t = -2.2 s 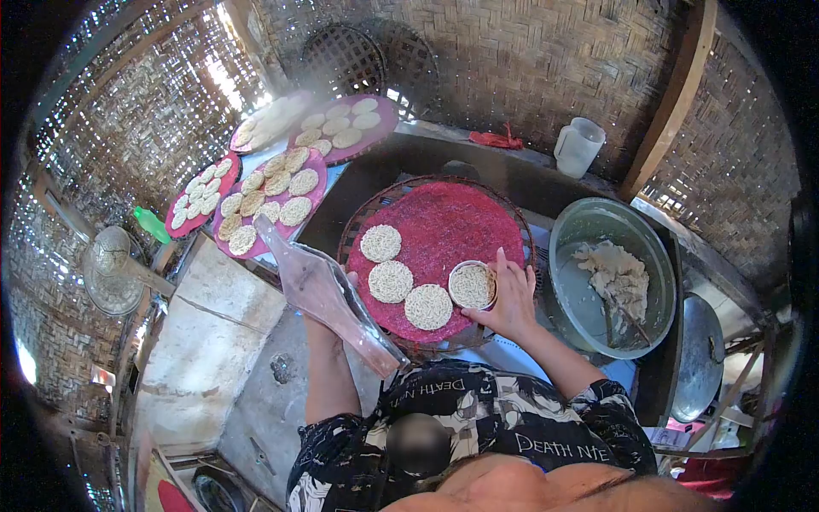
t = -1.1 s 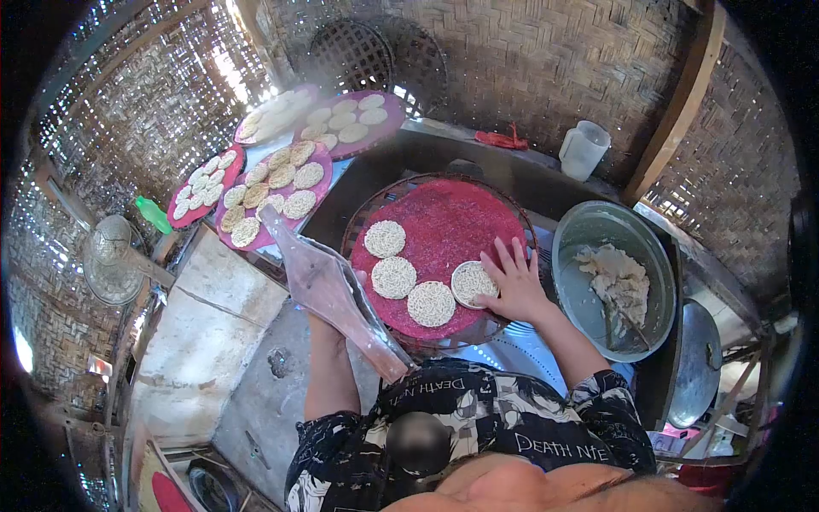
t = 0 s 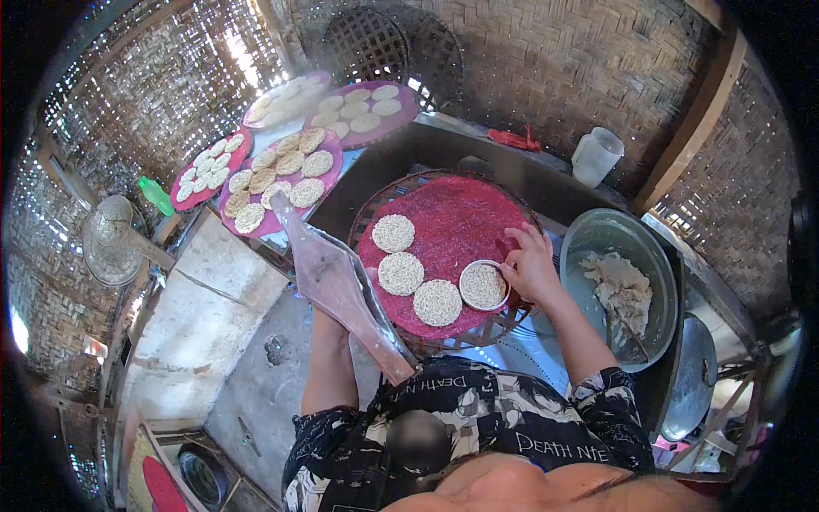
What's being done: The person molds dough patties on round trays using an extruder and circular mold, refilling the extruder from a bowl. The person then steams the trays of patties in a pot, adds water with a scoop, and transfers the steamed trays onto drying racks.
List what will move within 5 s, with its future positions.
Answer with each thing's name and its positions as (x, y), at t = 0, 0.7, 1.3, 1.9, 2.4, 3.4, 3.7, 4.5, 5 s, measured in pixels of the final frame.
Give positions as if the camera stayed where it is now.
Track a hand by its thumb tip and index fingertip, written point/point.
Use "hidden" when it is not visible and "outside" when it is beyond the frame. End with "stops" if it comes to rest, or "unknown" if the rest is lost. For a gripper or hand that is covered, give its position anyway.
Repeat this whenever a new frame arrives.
white ring mold: (485, 285) (449, 245) (444, 257) stops
extruder barrel with handles: (347, 279) (346, 275) (350, 277) (572, 302) (621, 235) (554, 269) (553, 264) (588, 296) (578, 291)
extruder plunger with wooden handle: (329, 275) (331, 272) (349, 268) (659, 342) (666, 265) (600, 313) (589, 315) (556, 340) (556, 340)
narrow wooden spatula: (627, 329) (627, 329) (627, 329) hidden hidden (625, 307) (629, 301) (679, 348) (676, 349)
left hand: (351, 264)/(348, 260) (332, 261)/(348, 254) (377, 273)/(364, 262) (555, 300)/(556, 285) (646, 253)/(644, 237) (583, 290)/(571, 270) (578, 292)/(576, 265) (592, 314)/(598, 284) (587, 306)/(592, 282)
right hand: (506, 270)/(509, 267) (471, 234)/(476, 231) (462, 235)/(471, 221) (664, 310)/(682, 270) (686, 308)/(691, 286) (624, 305)/(623, 305) (621, 306)/(621, 306) (686, 363)/(671, 352) (641, 348)/(638, 333)

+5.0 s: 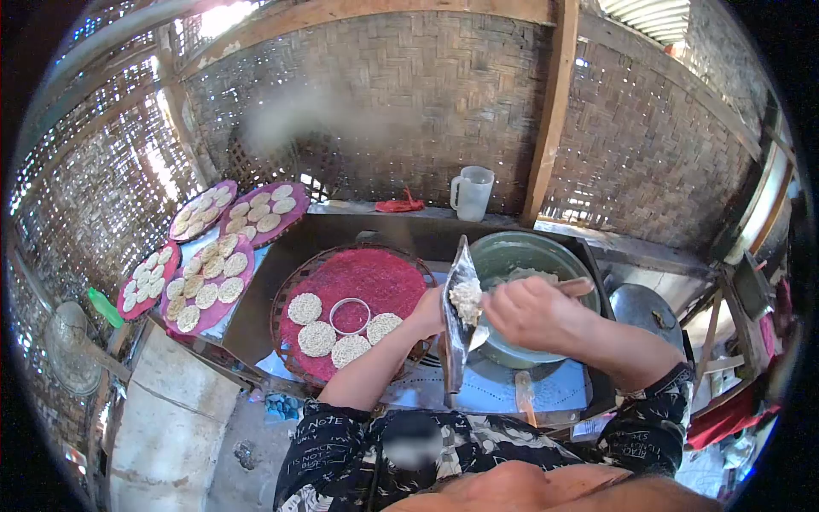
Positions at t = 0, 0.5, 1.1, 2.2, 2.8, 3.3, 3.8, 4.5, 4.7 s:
extruder barrel with handles: (461, 302) (454, 297) (452, 281) (471, 280) (466, 264) (461, 265) (471, 268) (477, 254) (477, 250)
extruder plunger with wooden handle: (458, 348) (450, 346) (454, 340) (464, 337) (469, 326) (464, 330) (470, 328) (486, 305) (482, 303)
narrow wooden spatula: (531, 296) (534, 259) (545, 242) (546, 242) (574, 229) (598, 228) (593, 237) (522, 260) (534, 246)
left hand: (472, 311)/(472, 290) (469, 302)/(471, 287) (460, 291)/(463, 279) (479, 291)/(479, 272) (474, 265)/(481, 265) (478, 267)/(482, 263) (482, 281)/(480, 270) (470, 239)/(481, 234) (477, 251)/(480, 243)
right hand: (512, 315)/(498, 303) (549, 268)/(545, 260) (565, 248)/(565, 236) (523, 269)/(528, 259) (577, 238)/(582, 225) (599, 235)/(608, 227) (589, 244)/(595, 235) (531, 279)/(530, 271) (548, 268)/(552, 259)

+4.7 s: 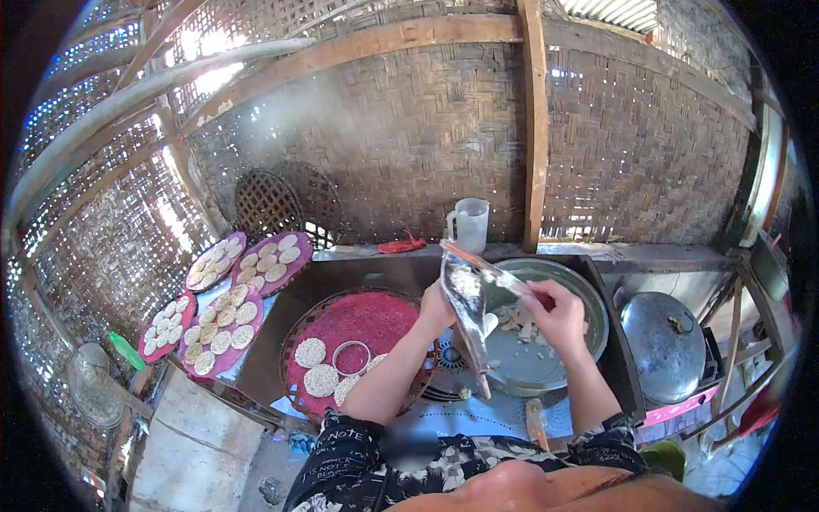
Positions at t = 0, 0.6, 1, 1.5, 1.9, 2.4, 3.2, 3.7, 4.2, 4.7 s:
extruder barrel with handles: (462, 287) (446, 287) (441, 291) (399, 288) (391, 302) (434, 251) (473, 219) (470, 232) (385, 241) (216, 401)
extruder plunger with wooden handle: (472, 338) (466, 345) (462, 347) (436, 363) (425, 373) (482, 311) (519, 273) (511, 279) (441, 307) (281, 429)
narrow wooden spatula: (505, 280) (498, 314) (507, 307) (479, 328) (486, 374) (523, 352) (546, 326) (545, 321) (551, 350) (551, 350)
left hand: (461, 288)/(466, 280) (448, 283)/(457, 278) (445, 280)/(457, 277) (399, 304)/(409, 306) (385, 317)/(395, 318) (439, 261)/(447, 259) (489, 227)/(488, 225) (480, 234)/(484, 235) (390, 255)/(396, 247) (222, 416)/(221, 407)
right hand: (530, 298)/(534, 288) (521, 324)/(523, 314) (532, 321)/(536, 310) (498, 334)/(498, 324) (509, 372)/(510, 361) (556, 357)/(556, 348) (583, 336)/(583, 335) (581, 330)/(581, 328) (505, 389)/(502, 387) (461, 396)/(457, 385)

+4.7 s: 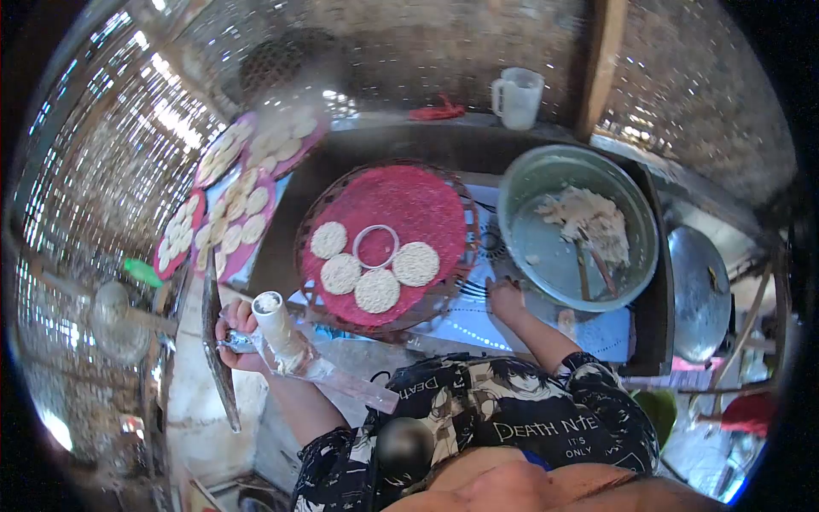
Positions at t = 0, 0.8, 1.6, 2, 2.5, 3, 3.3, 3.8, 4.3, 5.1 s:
extruder barrel with handles: (215, 335) (220, 284) (315, 239) (323, 228) (293, 274) (349, 223) (355, 228) (338, 226) (357, 237) (320, 220)
extruder plunger with wooden handle: (292, 355) (307, 315) (288, 224) (349, 201) (311, 222) (368, 183) (375, 194) (348, 197) (365, 212) (333, 194)
left hand: (223, 352)/(222, 340) (239, 295)/(244, 277) (330, 256)/(322, 232) (342, 246)/(333, 213) (227, 230)/(222, 135) (274, 155)/(301, 135) (285, 171)/(304, 155) (266, 176)/(283, 164) (286, 181)/(305, 178) (343, 222)/(336, 206)
right hand: (494, 294)/(490, 279) (370, 281)/(325, 312) (316, 274)/(282, 216) (359, 246)/(372, 227) (386, 219)/(358, 280) (398, 187)/(396, 232) (398, 198)/(402, 232) (368, 211)/(375, 224) (383, 231)/(393, 235) (346, 215)/(344, 212)

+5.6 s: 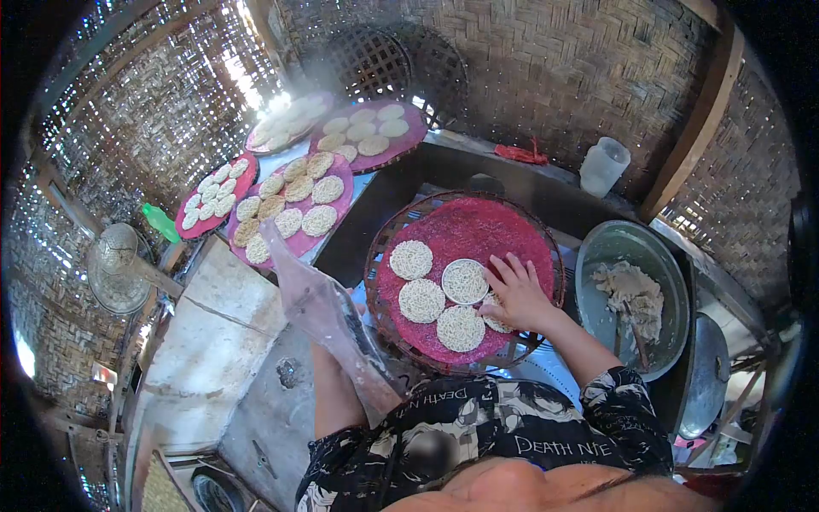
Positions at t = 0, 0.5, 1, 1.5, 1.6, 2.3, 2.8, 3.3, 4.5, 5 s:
white ring mold: (466, 282) (466, 282) (478, 271) (531, 274) (532, 275) (486, 325) stops
extruder barrel with handles: (346, 323) (330, 324) (328, 333) (338, 337) (337, 338) (352, 343) (486, 313) (508, 319) (487, 321) (495, 321)
extruder plunger with wooden handle: (316, 310) (302, 313) (297, 318) (305, 325) (303, 324) (318, 331) (515, 286) (533, 303) (502, 309) (510, 312)
left hand: (328, 290)/(345, 287) (315, 299)/(341, 301) (310, 306)/(330, 297) (324, 313)/(340, 303) (325, 314)/(340, 304) (342, 318)/(350, 304) (498, 309)/(485, 277) (416, 217)/(460, 213) (402, 240)/(432, 244) (410, 232)/(441, 239)
right hand: (483, 312)/(488, 270) (487, 270)/(492, 268) (502, 261)/(505, 258) (551, 270)/(557, 267) (555, 269)/(561, 265) (555, 309)/(548, 314) (564, 343)/(517, 361) (564, 312)/(546, 344) (534, 327)/(543, 351) (542, 328)/(548, 348)

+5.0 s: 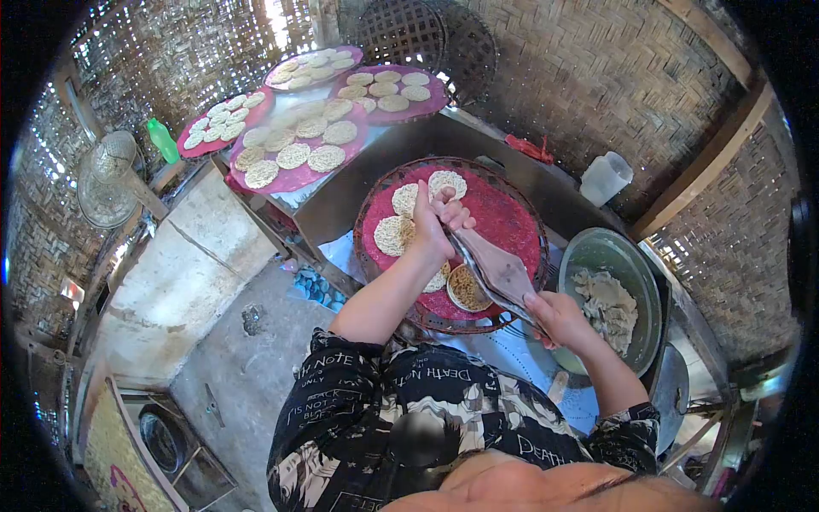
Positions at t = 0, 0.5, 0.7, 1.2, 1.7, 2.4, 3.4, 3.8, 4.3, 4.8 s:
white ring mold: (470, 288) (470, 288) (472, 288) (489, 256) (486, 249) stops
extruder barrel with handles: (486, 279) (427, 246) (357, 244) (323, 278) (335, 275) (573, 299) (609, 273) (592, 291) (586, 289) (562, 273)
extruder plunger with wooden handle: (503, 273) (441, 234) (364, 237) (304, 266) (317, 266) (605, 340) (640, 303) (616, 308) (616, 317) (604, 308)
narrow wooden spatula: (609, 340) (609, 340) (609, 340) (609, 340) (609, 340) hidden (612, 336) (637, 338) (626, 323) (606, 323)
left hand: (421, 179)/(450, 190) (456, 248)/(446, 220) (368, 225)/(377, 216) (320, 254)/(324, 257) (340, 259)/(339, 257) (550, 312)/(551, 302) (620, 280)/(615, 273) (606, 302)/(594, 288) (601, 300)/(591, 293) (580, 297)/(575, 282)
right hand: (531, 295)/(532, 318) (504, 264)/(499, 256) (497, 273)/(504, 275) (515, 248)/(521, 252) (511, 240)/(518, 245) (584, 341)/(597, 311) (597, 351)/(605, 343) (629, 339)/(631, 335) (618, 322)/(617, 321) (594, 319)/(597, 322)

